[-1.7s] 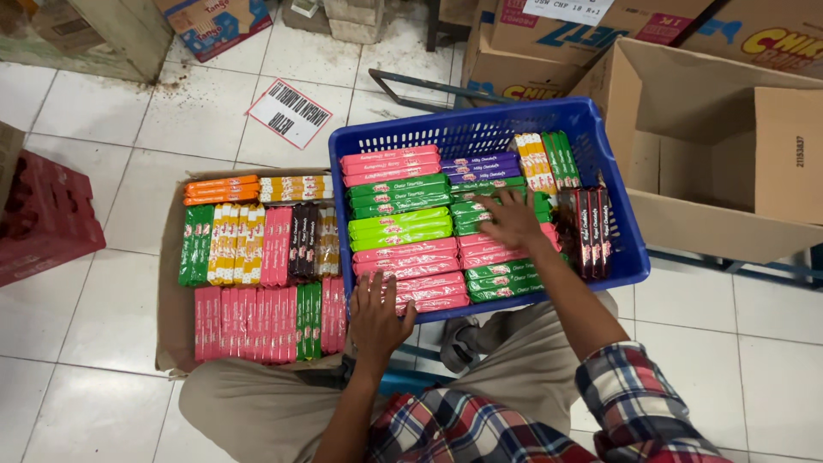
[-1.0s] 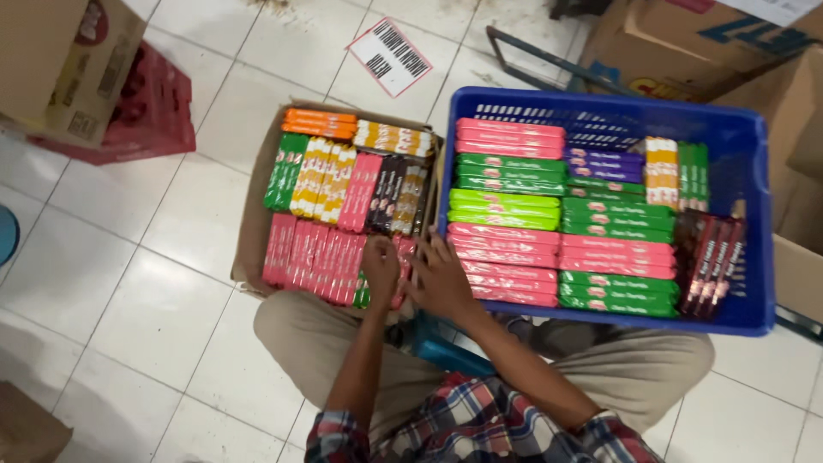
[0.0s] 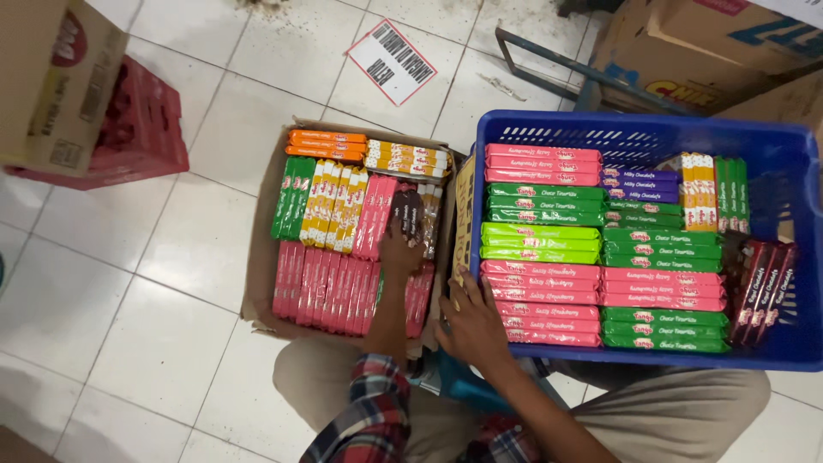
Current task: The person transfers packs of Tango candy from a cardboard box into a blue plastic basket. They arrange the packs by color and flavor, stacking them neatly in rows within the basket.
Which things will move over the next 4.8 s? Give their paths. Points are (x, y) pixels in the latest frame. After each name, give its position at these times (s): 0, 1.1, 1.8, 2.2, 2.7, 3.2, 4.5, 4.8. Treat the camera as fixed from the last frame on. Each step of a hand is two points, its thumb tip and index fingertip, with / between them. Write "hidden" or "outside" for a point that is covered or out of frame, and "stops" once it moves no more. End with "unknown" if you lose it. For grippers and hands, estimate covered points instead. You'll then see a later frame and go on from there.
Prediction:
dark brown Tango packs: (408, 213) (708, 202) (641, 213) (635, 213) (667, 217) stops
pink Tango packs: (374, 216) (374, 216) (374, 216) (374, 216) (374, 216) (374, 216) (464, 274) (642, 246)
left hand: (426, 248)/(397, 218) (530, 322)/(512, 292) (538, 326)/(512, 291) (540, 325)/(515, 288) (521, 325)/(510, 306) (397, 265)/(383, 251) (470, 326)/(432, 274) (536, 309)/(519, 274)
right hand: (434, 323)/(441, 300) (700, 239)/(726, 175) (667, 192)/(683, 174) (658, 199)/(668, 191) (533, 235)/(543, 207) (416, 299)/(432, 265) (496, 284)/(494, 238) (659, 281)/(684, 214)

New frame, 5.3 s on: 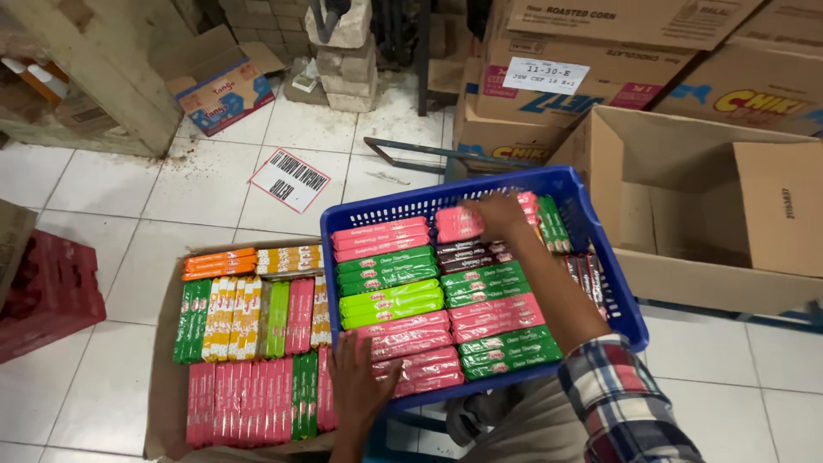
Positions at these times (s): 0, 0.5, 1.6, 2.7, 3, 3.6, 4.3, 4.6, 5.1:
yellow and white Tango packs: (247, 318) (247, 318) (247, 318) (257, 323) (256, 347) (509, 278) (541, 194) (541, 208) (530, 208)
left hand: (400, 362)/(371, 338) (402, 367)/(369, 335) (301, 366)/(309, 358) (263, 332)/(238, 318) (245, 373)/(232, 352) (421, 385)/(410, 354) (423, 379)/(408, 351) stops
right hand: (483, 239)/(459, 204) (435, 230)/(440, 202) (307, 365)/(307, 356) (307, 368)/(319, 352) (295, 363)/(295, 339) (507, 293)/(547, 257) (527, 218)/(547, 189) (527, 235)/(547, 205) (517, 224)/(528, 206)

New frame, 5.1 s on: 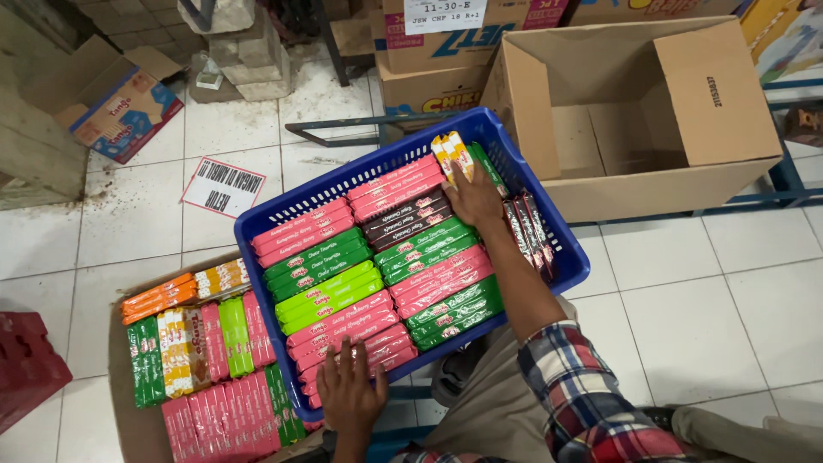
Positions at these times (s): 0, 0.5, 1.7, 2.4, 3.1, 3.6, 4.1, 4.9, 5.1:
yellow and white Tango packs: (455, 163) (472, 177) stops
dark brown Tango packs: (530, 233) (527, 228) (484, 154) (503, 163) stops
yellow and white Tango packs: (176, 351) (176, 351) (176, 351) (176, 351) (176, 351) (176, 351) (177, 344) (339, 393) (430, 319)
left hand: (380, 365)/(359, 341) (382, 365)/(362, 342) (419, 361)/(402, 332) (419, 363)/(403, 332) (297, 395)/(291, 402) (213, 352)/(177, 343) (210, 350)/(172, 339) (325, 415)/(296, 379) (383, 385)/(371, 358)
right hand: (445, 184)/(454, 161) (517, 271)/(540, 233) (459, 185)/(482, 154) (466, 203)/(490, 179) (281, 395)/(263, 383) (263, 398)/(277, 367) (265, 399)/(276, 366) (355, 387)/(351, 329) (433, 319)/(455, 276)

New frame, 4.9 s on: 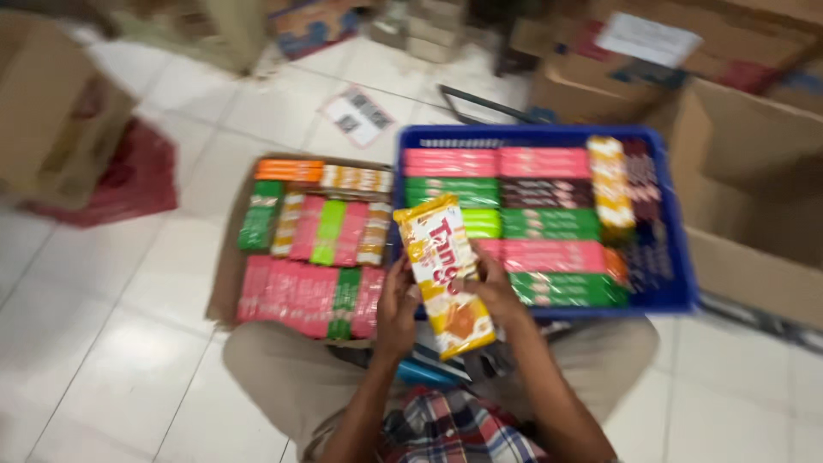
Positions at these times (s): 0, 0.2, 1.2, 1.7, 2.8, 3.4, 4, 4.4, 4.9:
yellow and white Tango packs: (445, 275) (545, 251) (631, 221) (626, 221) (637, 228) stops
left hand: (418, 293)/(402, 257) (458, 303)/(458, 276) (460, 307)/(455, 292) (461, 306)/(457, 293) (457, 306)/(457, 288) (463, 307)/(462, 289) (322, 269)/(322, 260) (271, 234)/(242, 216) (259, 225)/(236, 216)
right hand: (448, 285)/(456, 242) (539, 259)/(568, 235) (604, 232)/(644, 228) (601, 239)/(638, 237) (609, 243)/(651, 229) (598, 241)/(635, 216) (345, 276)/(344, 261) (347, 276)/(357, 259) (354, 282)/(363, 260)

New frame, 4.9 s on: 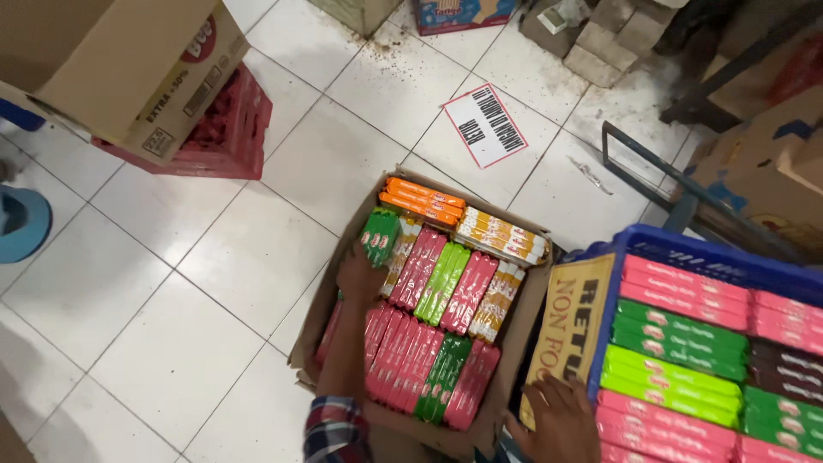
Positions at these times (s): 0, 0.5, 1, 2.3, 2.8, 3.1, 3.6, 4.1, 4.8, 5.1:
green Tango packs: (377, 244) (494, 398) outside outside outside outside outside outside outside outside
left hand: (384, 267)/(360, 245) (490, 417)/(468, 358) outside outside outside outside outside outside outside/(557, 462) (485, 345)/(484, 335)
right hand: (506, 413)/(525, 388) (570, 429)/(548, 377) outside outside outside outside outside outside (551, 426)/(555, 398) (507, 392)/(525, 369)

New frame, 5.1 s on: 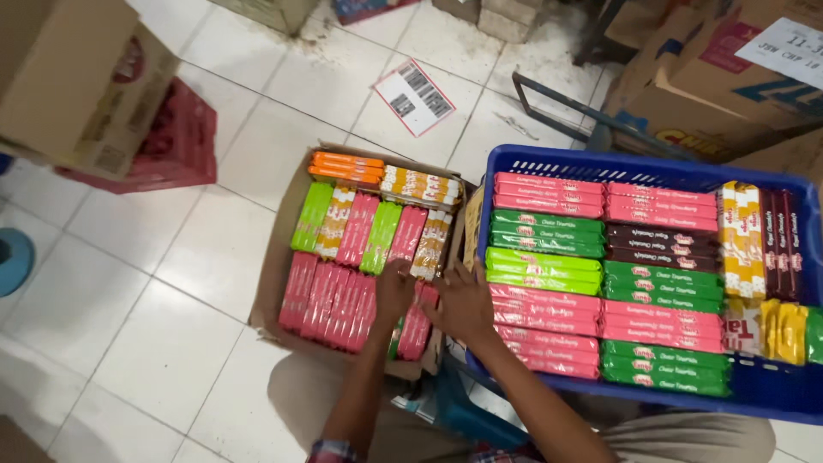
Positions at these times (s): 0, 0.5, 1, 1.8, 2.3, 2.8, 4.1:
gold and white Tango packs: (420, 186) (423, 185) (418, 197) (751, 420) outside (802, 390) hidden
left hand: (411, 274)/(409, 266) (427, 192)/(438, 177) (422, 228)/(401, 197) (662, 424)/(648, 358) (564, 368)/(555, 336) (551, 360)/(545, 336) (359, 233)/(363, 215)
right hand: (421, 301)/(435, 281) (424, 304)/(436, 276) (418, 303)/(437, 265) (680, 394)/(764, 342) outside (732, 375)/(800, 368) (431, 281)/(452, 268)

